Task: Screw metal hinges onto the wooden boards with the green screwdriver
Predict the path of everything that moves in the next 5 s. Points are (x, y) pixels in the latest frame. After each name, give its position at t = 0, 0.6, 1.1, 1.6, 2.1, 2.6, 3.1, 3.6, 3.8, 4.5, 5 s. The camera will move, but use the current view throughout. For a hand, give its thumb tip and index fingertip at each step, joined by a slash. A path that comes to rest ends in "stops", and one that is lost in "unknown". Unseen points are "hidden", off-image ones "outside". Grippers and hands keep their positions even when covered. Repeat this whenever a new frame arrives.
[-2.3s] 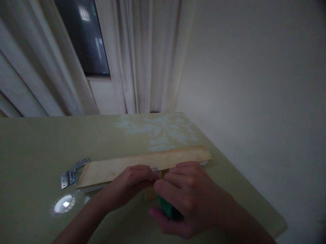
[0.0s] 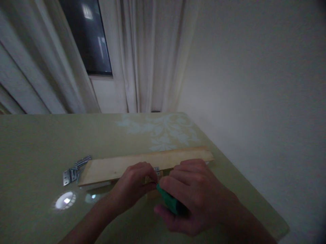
green screwdriver: (166, 197) (165, 195) (182, 176) (180, 172) (176, 168) (175, 168) (170, 180) (171, 182) (168, 184) (168, 176) (170, 180)
left hand: (157, 180)/(156, 185) (156, 181)/(155, 181) (150, 180)/(151, 183) (123, 157)/(121, 156) (88, 155)/(85, 158) (156, 174)/(161, 176) (162, 178)/(164, 185) (160, 175)/(163, 181) (159, 174)/(159, 179) (161, 176)/(162, 186) (162, 175)/(161, 185)
right hand: (157, 205)/(166, 195) (156, 198)/(165, 191) (173, 175)/(179, 174) (169, 170)/(176, 170) (166, 167)/(175, 166) (164, 167)/(172, 166) (160, 183)/(169, 179) (159, 187)/(171, 177) (165, 190)/(164, 184) (161, 186)/(167, 177) (164, 184)/(168, 181)

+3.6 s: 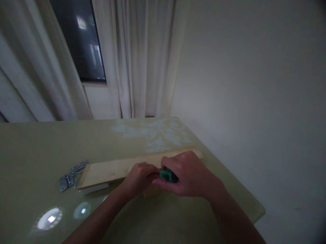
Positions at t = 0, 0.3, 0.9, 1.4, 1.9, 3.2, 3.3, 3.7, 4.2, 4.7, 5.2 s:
green screwdriver: (166, 176) (163, 177) (163, 170) (165, 174) (168, 181) (166, 176) (168, 177) (171, 168) (170, 168) (171, 167) (170, 161)
small wooden board: (152, 190) (152, 190) (152, 190) (152, 190) (152, 190) (152, 190) (152, 190) (152, 190) (152, 190) (155, 186) (155, 185)
left hand: (156, 174)/(159, 179) (155, 173)/(155, 177) (157, 174)/(158, 183) (158, 173)/(157, 182) (158, 175)/(159, 182) (160, 174)/(159, 178) (161, 176)/(160, 176) (148, 172)/(148, 177) (145, 183)/(144, 186) (148, 181)/(144, 182) (150, 180)/(145, 181)
right hand: (155, 180)/(165, 172) (160, 182)/(159, 177) (157, 179)/(162, 172) (160, 177)/(163, 174) (163, 183)/(161, 177) (161, 186)/(167, 175) (164, 180)/(168, 176) (169, 167)/(173, 169) (167, 169)/(173, 169) (168, 167)/(172, 168) (162, 159)/(166, 158)

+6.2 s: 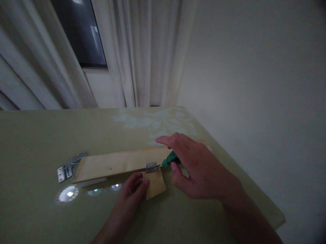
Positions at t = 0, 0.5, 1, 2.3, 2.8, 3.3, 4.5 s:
right hand: (168, 159)/(157, 142) (168, 153)/(164, 141) (163, 152)/(166, 150) (164, 152)/(160, 138) (163, 156)/(155, 139) (166, 151)/(161, 143) (163, 154)/(161, 141)

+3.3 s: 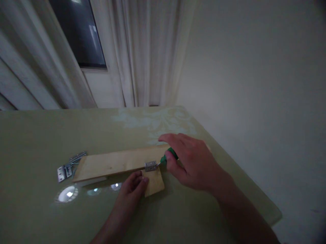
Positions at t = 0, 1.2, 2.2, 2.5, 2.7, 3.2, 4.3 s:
right hand: (165, 150)/(160, 142) (163, 153)/(160, 140) (158, 153)/(162, 143) (157, 154)/(165, 151) (156, 156)/(167, 154) (160, 156)/(167, 155) (163, 155)/(161, 147)

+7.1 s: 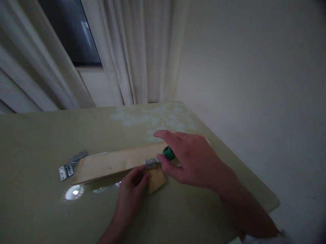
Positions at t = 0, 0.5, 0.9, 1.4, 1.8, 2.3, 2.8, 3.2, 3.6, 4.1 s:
right hand: (157, 154)/(155, 138) (157, 153)/(154, 140) (157, 152)/(156, 142) (157, 153)/(157, 143) (160, 150)/(157, 144) (159, 152)/(157, 140) (164, 158)/(148, 144) (160, 151)/(158, 142) (160, 153)/(155, 147) (159, 146)/(159, 140)

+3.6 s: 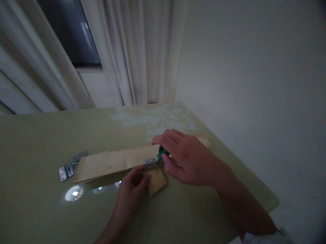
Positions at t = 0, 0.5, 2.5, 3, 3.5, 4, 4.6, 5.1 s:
green screwdriver: (162, 153) (164, 150) (171, 148) (201, 155) (214, 183) (209, 179) (208, 180) (205, 180)
small wooden board: (156, 180) (156, 182) hidden (67, 176) (59, 182) stops
right hand: (160, 153)/(155, 147) (159, 146)/(159, 140) (170, 144)/(166, 136) (202, 134)/(204, 123) (226, 195)/(226, 196) (222, 190)/(222, 190) (221, 190)/(221, 190) (220, 190)/(219, 190)

